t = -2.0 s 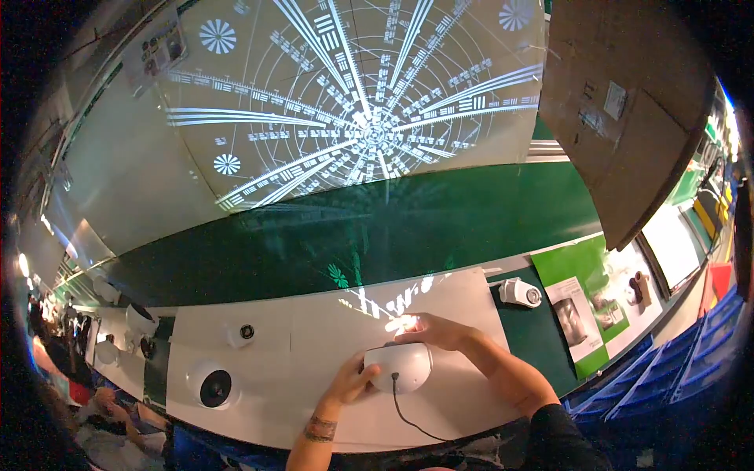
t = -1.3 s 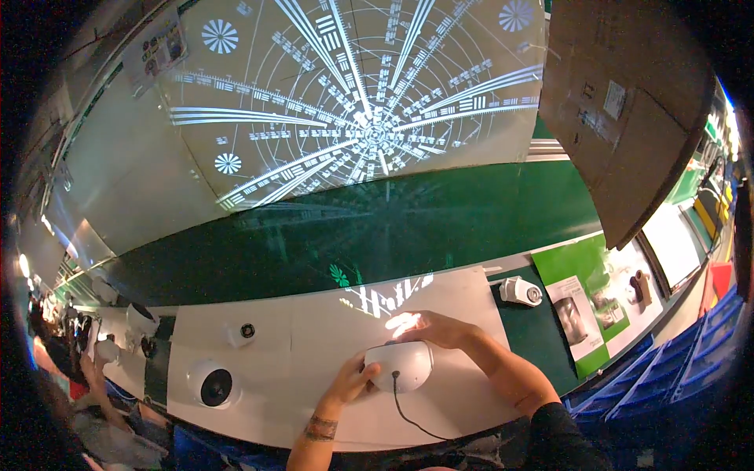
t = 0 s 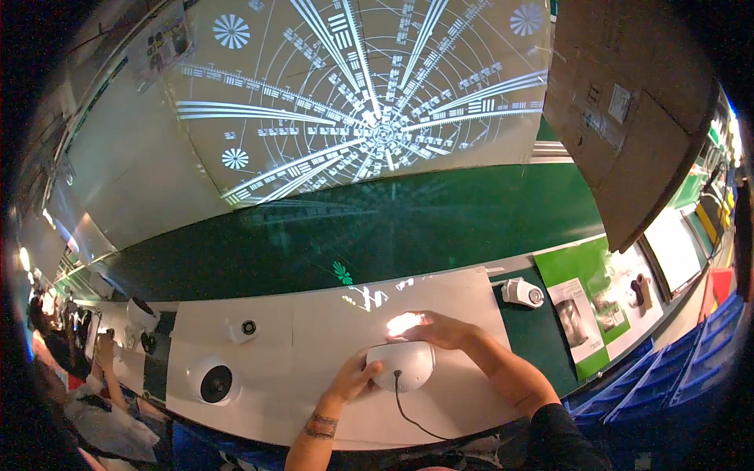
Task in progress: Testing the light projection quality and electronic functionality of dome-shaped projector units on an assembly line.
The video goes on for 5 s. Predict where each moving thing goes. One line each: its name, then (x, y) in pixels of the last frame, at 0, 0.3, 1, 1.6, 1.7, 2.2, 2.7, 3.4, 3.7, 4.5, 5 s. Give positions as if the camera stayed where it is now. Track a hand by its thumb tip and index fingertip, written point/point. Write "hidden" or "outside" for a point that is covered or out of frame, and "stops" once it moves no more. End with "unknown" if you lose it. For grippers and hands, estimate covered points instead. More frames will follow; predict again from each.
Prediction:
left hand: (378, 361)/(390, 354) (380, 363)/(392, 353) (336, 338)/(342, 334) (333, 339)/(330, 337) (332, 340)/(330, 338) (332, 340)/(329, 337) (332, 340)/(330, 337) (387, 392)/(372, 339) (392, 405)/(370, 336) (388, 397)/(386, 340) (387, 397)/(391, 335)
right hand: (398, 336)/(387, 328) (400, 334)/(388, 322) (464, 334)/(463, 329) (469, 334)/(468, 334) stops

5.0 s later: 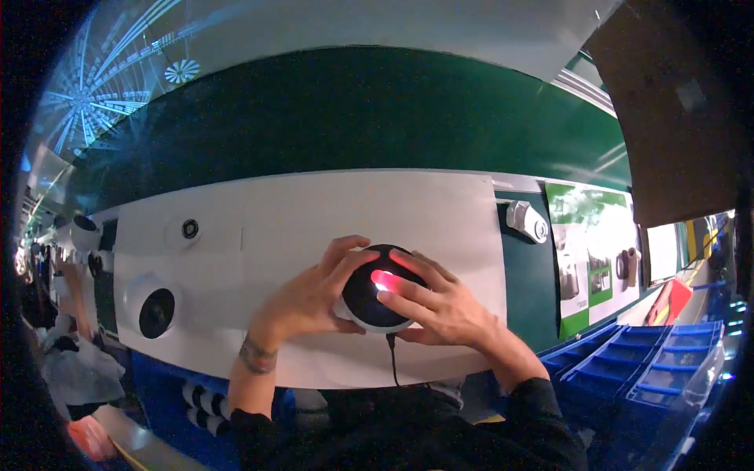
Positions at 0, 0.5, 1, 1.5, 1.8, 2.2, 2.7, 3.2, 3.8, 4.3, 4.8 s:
white dome projector with black face: (383, 288) (374, 291) (372, 296) (371, 297) (369, 297) (369, 298) (371, 297) (382, 304) stops
white slide tray with round disc: hidden hidden hidden hidden hidden hidden hidden hidden (320, 306) (286, 318) (286, 318)
white slide tray with round disc: (185, 231) (185, 231) (185, 231) (185, 231) (185, 231) (185, 231) (185, 231) (185, 231) (185, 231) (188, 224) (223, 242)
left hand: (360, 329)/(375, 251) (358, 333)/(374, 257) (362, 338)/(370, 255) (353, 339)/(385, 256) (351, 338)/(384, 257) (353, 339)/(381, 256) (356, 342)/(375, 245) (361, 337)/(349, 278) (297, 313)/(297, 301) (194, 231)/(186, 212) (233, 268)/(223, 233)
right hand: (405, 332)/(378, 297) (405, 335)/(372, 299) (406, 337)/(371, 305) (404, 337)/(372, 304) (403, 338)/(368, 307) (404, 338)/(368, 307) (405, 339)/(368, 305) (395, 340)/(390, 261) (379, 334)/(379, 316) (381, 331)/(378, 317) (377, 336)/(382, 313)

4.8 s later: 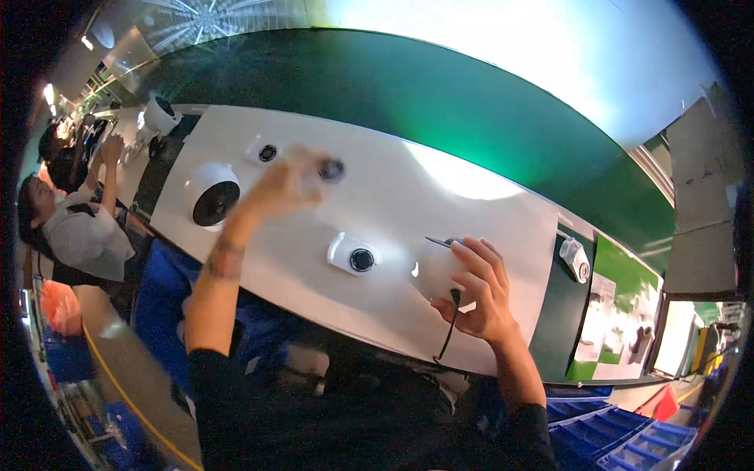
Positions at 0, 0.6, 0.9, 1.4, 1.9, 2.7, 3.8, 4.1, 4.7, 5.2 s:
white slide tray with round disc: (323, 168) (400, 259) (432, 243) hidden hidden hidden hidden hidden hidden hidden
left hand: (322, 194)/(325, 161) (402, 246)/(403, 220) (426, 249)/(426, 219) (434, 275)/(424, 235) (428, 274)/(422, 236) (422, 274)/(418, 236) (426, 280)/(424, 238) (427, 276)/(424, 238) stops
right hand: (434, 299)/(455, 274) (434, 296)/(454, 267) (435, 297)/(451, 263) (459, 299)/(469, 254) (455, 240)/(441, 232) (453, 245)/(436, 229) (452, 250)/(435, 227) (462, 244)/(443, 223) (450, 245)/(439, 225) (454, 241)/(440, 224)

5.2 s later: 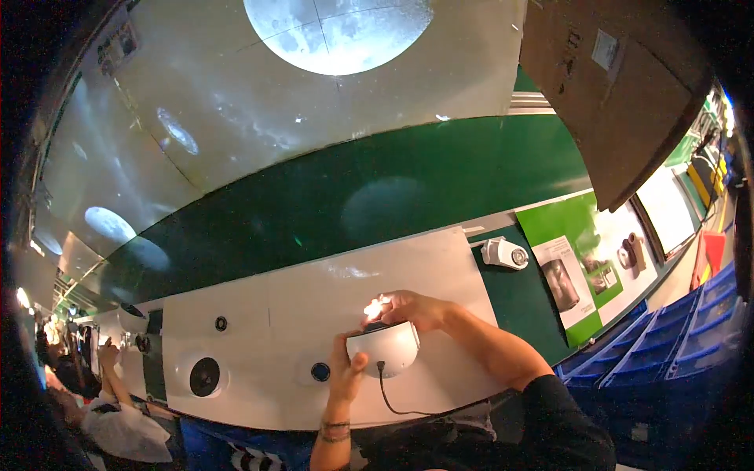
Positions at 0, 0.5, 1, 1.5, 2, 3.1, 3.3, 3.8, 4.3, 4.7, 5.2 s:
white dome projector with black face: (383, 349) (384, 348) (382, 349) (383, 349) (382, 349) (363, 350) (358, 350) (368, 329) (288, 214) (277, 216) (242, 236)
left hand: (362, 356)/(358, 332) (363, 354)/(358, 333) (361, 350)/(359, 333) (363, 346)/(361, 338) (372, 343)/(368, 335) (407, 374)/(347, 331) (406, 362)/(347, 328) (396, 350)/(337, 310) (295, 221)/(255, 204) (296, 237)/(254, 219) (215, 364)/(176, 373)
right hand: (378, 319)/(364, 311) (376, 311)/(367, 313) (410, 335)/(395, 318) (412, 341)/(403, 322) (417, 337)/(408, 318) (392, 359)/(379, 343) (386, 355)/(374, 343) (384, 384)/(380, 378) (377, 389)/(381, 378) (389, 389)/(384, 377) (399, 383)/(387, 372)

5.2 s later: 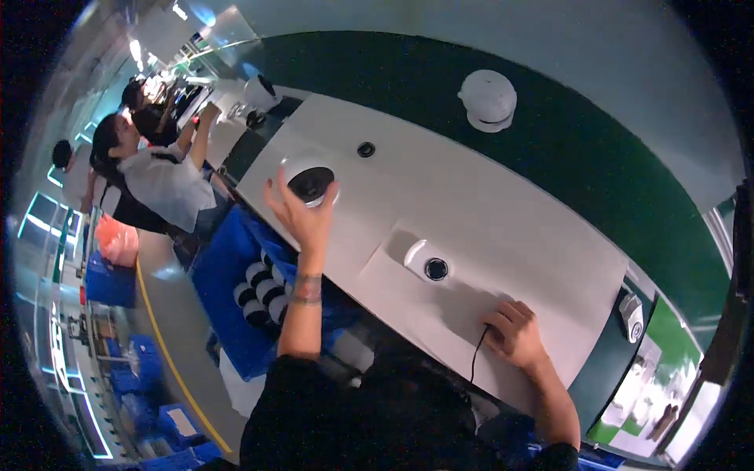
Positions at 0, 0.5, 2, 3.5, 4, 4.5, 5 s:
white dome projector with black face: (306, 181) (318, 171) (521, 296) (511, 294) (518, 291) (521, 291) (516, 286)
black power cable: (476, 356) (493, 357) (536, 354) (495, 354) stops
white slide tray with round disc: hidden hidden hidden hidden (452, 256) (480, 237) (480, 237)
left hand: (334, 186)/(283, 168) (341, 166)/(292, 149) (494, 327)/(523, 261) (478, 283)/(474, 284) (426, 248)/(431, 239) (469, 266)/(471, 234) (484, 309)/(497, 253)
right hand: (484, 339)/(486, 321) (499, 327)/(498, 311) (535, 312)/(540, 303) (488, 321)/(530, 280) (492, 323)/(537, 287) (492, 319)/(551, 282) (488, 319)/(531, 292)

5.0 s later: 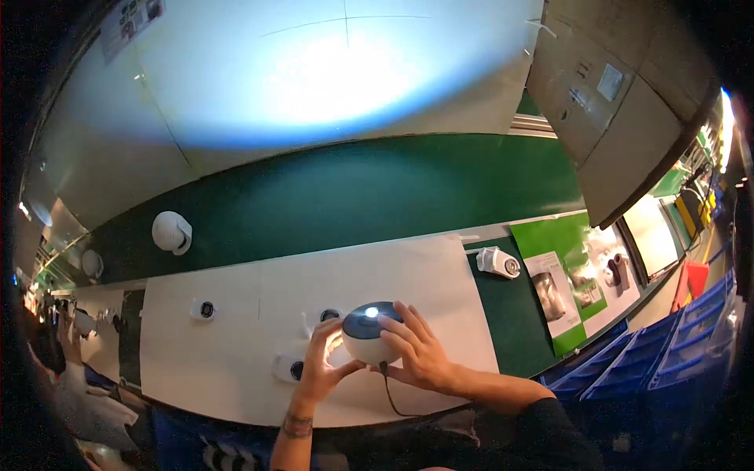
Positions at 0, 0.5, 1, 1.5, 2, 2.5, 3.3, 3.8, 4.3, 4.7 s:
white slide tray with round disc: (292, 370) (292, 370) (292, 368) (330, 351) hidden hidden hidden hidden hidden hidden
left hand: (366, 366)/(341, 321) (363, 361)/(340, 321) (287, 386)/(287, 364) (326, 372)/(320, 350) (374, 360)/(333, 316) (365, 342)/(350, 328) (361, 336)/(344, 331) (365, 353)/(345, 329) (360, 358)/(343, 319) (312, 321)/(307, 310)
right hand: (376, 369)/(381, 330) (377, 360)/(385, 321) (378, 360)/(386, 321) (376, 362)/(386, 323) (374, 363)/(380, 326) (369, 361)/(379, 306) (364, 360)/(378, 299) (369, 366)/(373, 314) (372, 369)/(382, 317) (403, 361)/(390, 322)

